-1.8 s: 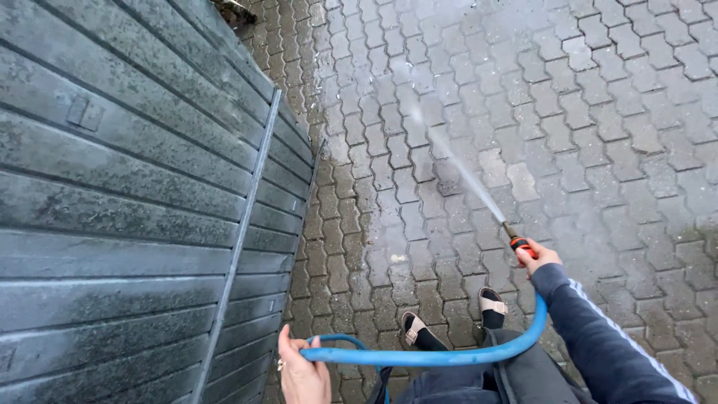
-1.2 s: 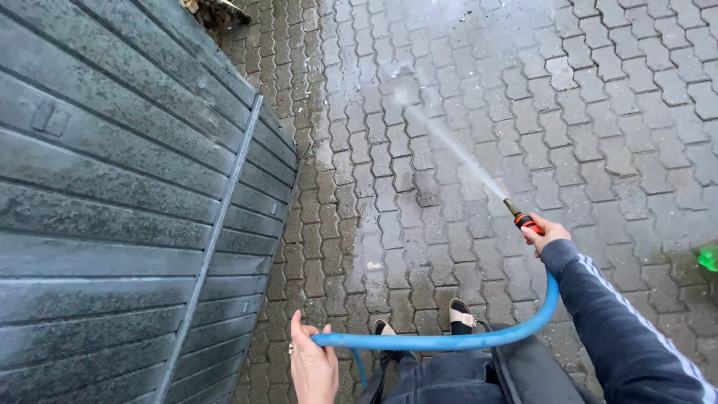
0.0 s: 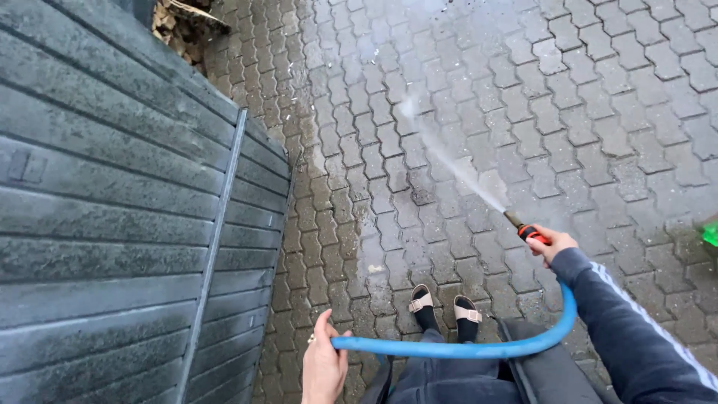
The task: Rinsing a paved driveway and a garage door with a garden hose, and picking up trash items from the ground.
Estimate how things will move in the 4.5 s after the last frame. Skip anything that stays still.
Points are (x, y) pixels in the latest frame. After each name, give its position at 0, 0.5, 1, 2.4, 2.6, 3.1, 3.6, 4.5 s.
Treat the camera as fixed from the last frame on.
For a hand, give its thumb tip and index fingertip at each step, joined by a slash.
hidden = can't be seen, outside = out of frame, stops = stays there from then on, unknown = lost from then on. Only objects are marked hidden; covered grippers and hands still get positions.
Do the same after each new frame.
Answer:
blue garden hose with spray nozzle: (482, 351) (516, 336) (593, 307) (570, 241) (565, 252) (585, 327) (636, 291) (575, 114)
left hand: (347, 337)/(328, 312) (373, 318)/(357, 291) (453, 327)/(419, 300) (450, 301)/(417, 276) (440, 301)/(407, 280) (447, 303)/(411, 281) (505, 292)/(466, 272) (464, 147)/(441, 142)
right hand: (529, 240)/(533, 225) (561, 227)/(565, 210) (606, 179)/(608, 164) (571, 112)/(576, 96) (557, 129)/(560, 113) (602, 237)/(603, 225) (647, 180)/(652, 164) (573, 48)/(572, 39)

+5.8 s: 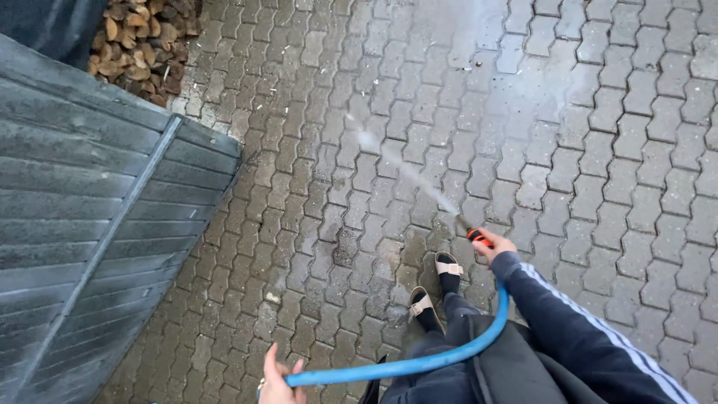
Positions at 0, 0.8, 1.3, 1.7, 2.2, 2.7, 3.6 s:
blue garden hose with spray nozzle: (438, 360) (533, 397) (713, 387) outside outside outside outside
left hand: (300, 371)/(269, 344) (386, 371)/(373, 342) (547, 365)/(526, 337) (654, 333)/(630, 307) (619, 233)/(587, 211) (680, 140)/(648, 118) outside/(705, 159)
right hand: (474, 243)/(478, 229) (605, 289)/(612, 273) outside outside outside outside outside

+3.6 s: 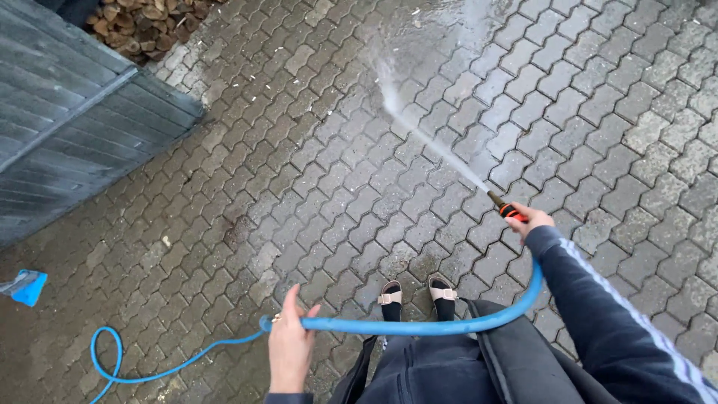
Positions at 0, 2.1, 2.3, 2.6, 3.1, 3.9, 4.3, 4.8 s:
blue garden hose with spray nozzle: (449, 328) (166, 306) (129, 272) (92, 244) (180, 171) (243, 211) (282, 207) (268, 188)
grey metal garage door: (62, 118) (62, 118) (62, 118) (62, 118) (62, 118) outside outside outside
right hand: (507, 220)/(512, 204) (251, 217)/(256, 220) (232, 208)/(237, 213) (208, 184)/(207, 190) (222, 161)/(220, 165) (308, 181)/(308, 192) (341, 168)/(338, 179) (302, 144)/(308, 152)

